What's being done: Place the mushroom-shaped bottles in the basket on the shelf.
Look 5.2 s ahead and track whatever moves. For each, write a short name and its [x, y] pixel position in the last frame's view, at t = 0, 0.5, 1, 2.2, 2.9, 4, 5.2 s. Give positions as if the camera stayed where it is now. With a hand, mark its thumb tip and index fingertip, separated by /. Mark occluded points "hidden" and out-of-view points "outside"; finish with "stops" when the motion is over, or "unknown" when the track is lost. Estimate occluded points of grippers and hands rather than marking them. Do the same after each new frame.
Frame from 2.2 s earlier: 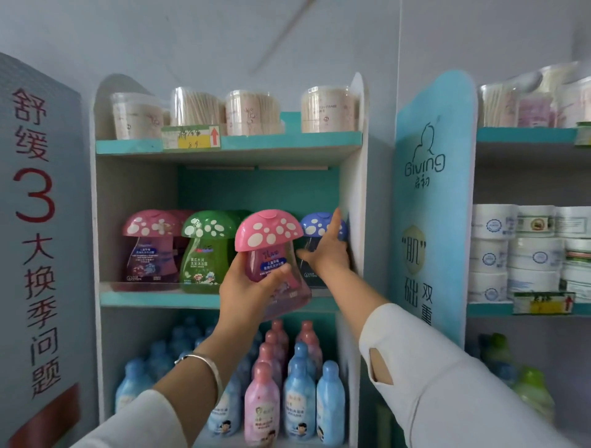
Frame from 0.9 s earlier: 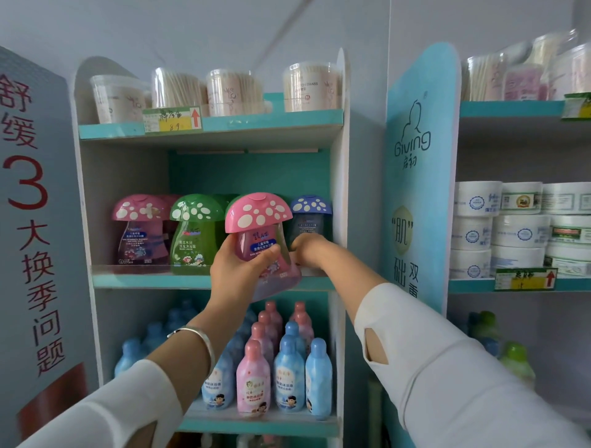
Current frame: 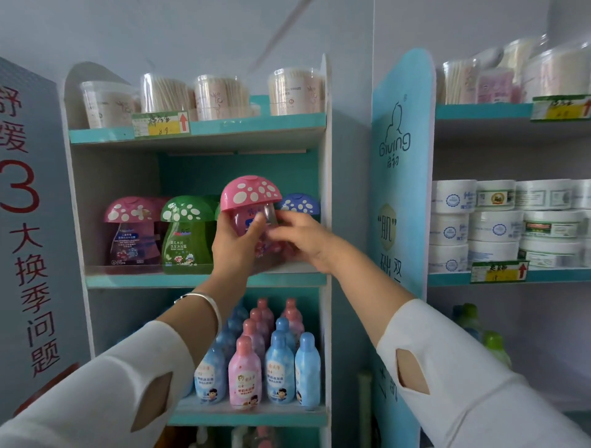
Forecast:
pink mushroom-shaped bottle: [253, 220] [285, 229] [289, 228] [283, 236] [283, 236] [283, 236] [292, 234]
blue mushroom-shaped bottle: hidden hidden hidden outside outside [335, 324] [279, 185]
left hand: [263, 213]/[247, 206] [271, 249]/[274, 226] [288, 260]/[265, 228] outside outside [327, 342]/[311, 290] [297, 222]/[272, 189]
right hand: [262, 231]/[256, 221] [290, 245]/[296, 225] [293, 241]/[309, 223] outside outside [324, 309]/[329, 246] [280, 187]/[282, 159]

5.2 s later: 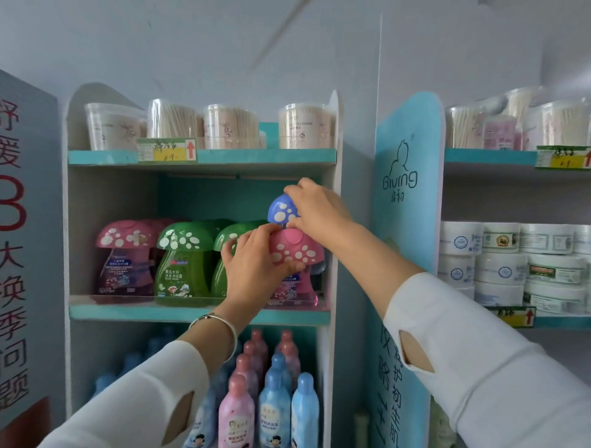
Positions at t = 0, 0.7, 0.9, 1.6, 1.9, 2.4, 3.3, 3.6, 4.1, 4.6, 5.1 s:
blue mushroom-shaped bottle: [286, 219] [319, 249] hidden hidden hidden hidden hidden hidden hidden hidden hidden
pink mushroom-shaped bottle: outside outside outside outside outside outside outside outside outside outside [296, 290]
left hand: [303, 258]/[278, 222] [289, 252]/[270, 218] [285, 258]/[267, 218] [291, 279]/[265, 238] [284, 286]/[267, 248] [304, 404]/[304, 367] outside outside outside outside [286, 310]/[260, 241]
right hand: [286, 219]/[289, 190] [278, 213]/[290, 226] [281, 218]/[287, 239] [288, 260]/[283, 221] [296, 262]/[283, 216] [326, 388]/[321, 342] outside outside outside outside [277, 283]/[293, 231]

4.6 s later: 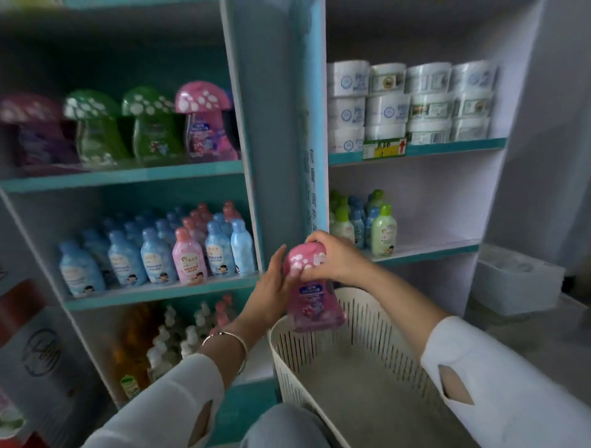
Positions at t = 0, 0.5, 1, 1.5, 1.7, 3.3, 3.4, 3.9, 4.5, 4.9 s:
pink mushroom-shaped bottle: [312, 288] [188, 123] [186, 109] [202, 128] [197, 131] [212, 126] stops
left hand: [305, 265]/[288, 242] [188, 147]/[148, 83] [166, 120]/[147, 74] [185, 138]/[167, 95] [184, 139]/[171, 97] [194, 141]/[188, 118] [175, 142]/[164, 112] [108, 140]/[84, 85] [120, 139]/[82, 79] [124, 142]/[79, 85]
right hand: [296, 277]/[303, 246] [169, 118]/[179, 72] [162, 92]/[175, 55] [193, 119]/[184, 62] [207, 125]/[183, 68] [209, 136]/[210, 117] [194, 126]/[193, 105] [138, 115]/[126, 81] [133, 112]/[131, 81] [132, 116]/[123, 79]

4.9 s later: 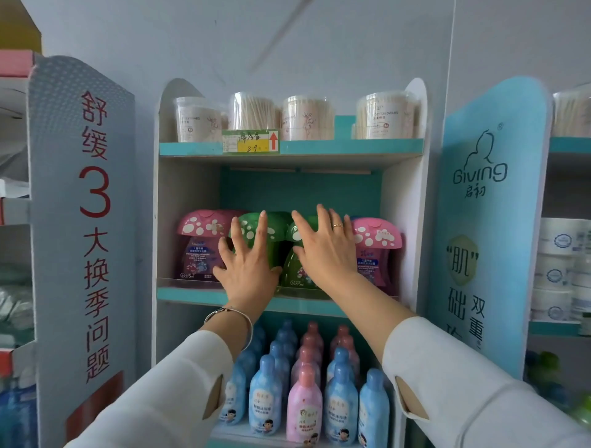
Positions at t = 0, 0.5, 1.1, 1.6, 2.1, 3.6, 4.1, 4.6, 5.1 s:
left hand: [278, 263]/[260, 210] [197, 260]/[186, 228] [207, 258]/[173, 226] [213, 258]/[187, 222] [247, 270]/[230, 229] [330, 410]/[321, 373] [343, 387]/[340, 347] [340, 375]/[336, 353] [341, 374]/[336, 355]
right hand: [296, 241]/[297, 206] [215, 243]/[204, 223] [189, 225]/[191, 207] [218, 223]/[228, 196] [239, 236]/[246, 202] [346, 356]/[343, 348] [350, 361]/[346, 343] [369, 395]/[359, 361] [368, 377]/[359, 354]

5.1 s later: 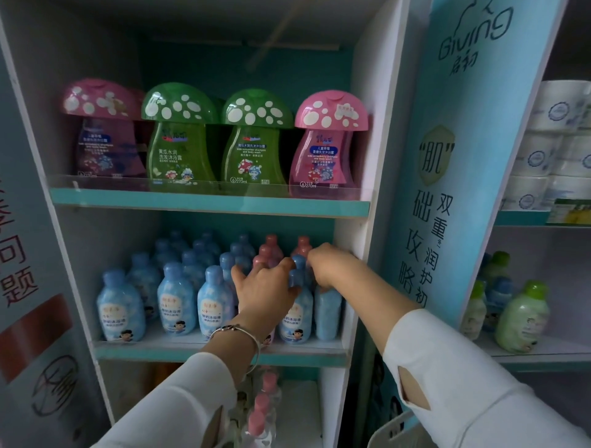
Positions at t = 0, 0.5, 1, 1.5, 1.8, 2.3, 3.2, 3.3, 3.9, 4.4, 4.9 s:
small light blue lotion bottle: [328, 308] [325, 295] [326, 268] stops
left hand: [295, 279]/[291, 262] [300, 284]/[291, 259] [307, 279]/[298, 252] [256, 269]/[257, 257] [260, 316]/[248, 297] [278, 308]/[252, 293] [222, 305]/[209, 275] [224, 303]/[206, 269] [228, 299]/[205, 263] [231, 304]/[203, 265] [187, 305]/[153, 279]
right hand: [324, 282]/[317, 261] [304, 255]/[303, 248] [307, 258]/[297, 259] [284, 253]/[279, 252] [263, 259]/[254, 252] [259, 257]/[257, 261] [226, 252]/[219, 244] [223, 257]/[214, 251] [225, 257]/[217, 258] [221, 260]/[214, 254] [161, 275]/[172, 265]

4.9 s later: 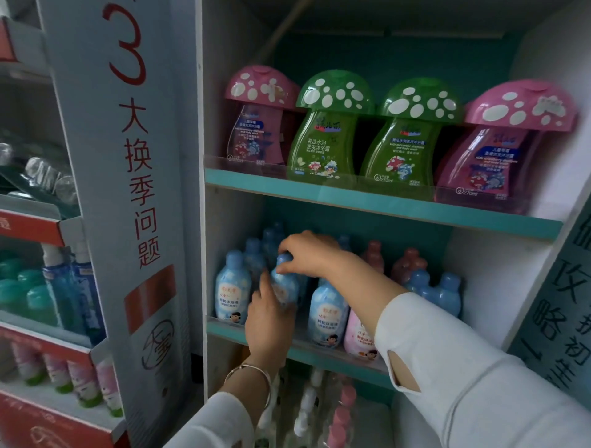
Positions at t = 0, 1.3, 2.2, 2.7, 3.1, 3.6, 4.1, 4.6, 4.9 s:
left hand: [293, 300]/[263, 267] [415, 378]/[418, 320] [383, 329]/[392, 290] [394, 289]/[393, 255] [398, 302]/[394, 278] [289, 275]/[289, 246] [241, 273]/[237, 242] [238, 262]/[239, 240] [244, 263]/[243, 237]
right hand: [275, 265]/[282, 257] [418, 305]/[412, 291] [438, 270]/[423, 270] [411, 286]/[403, 284] [402, 280]/[391, 274] [312, 251]/[299, 241] [256, 244]/[247, 240] [250, 252]/[241, 246] [263, 227]/[253, 222]

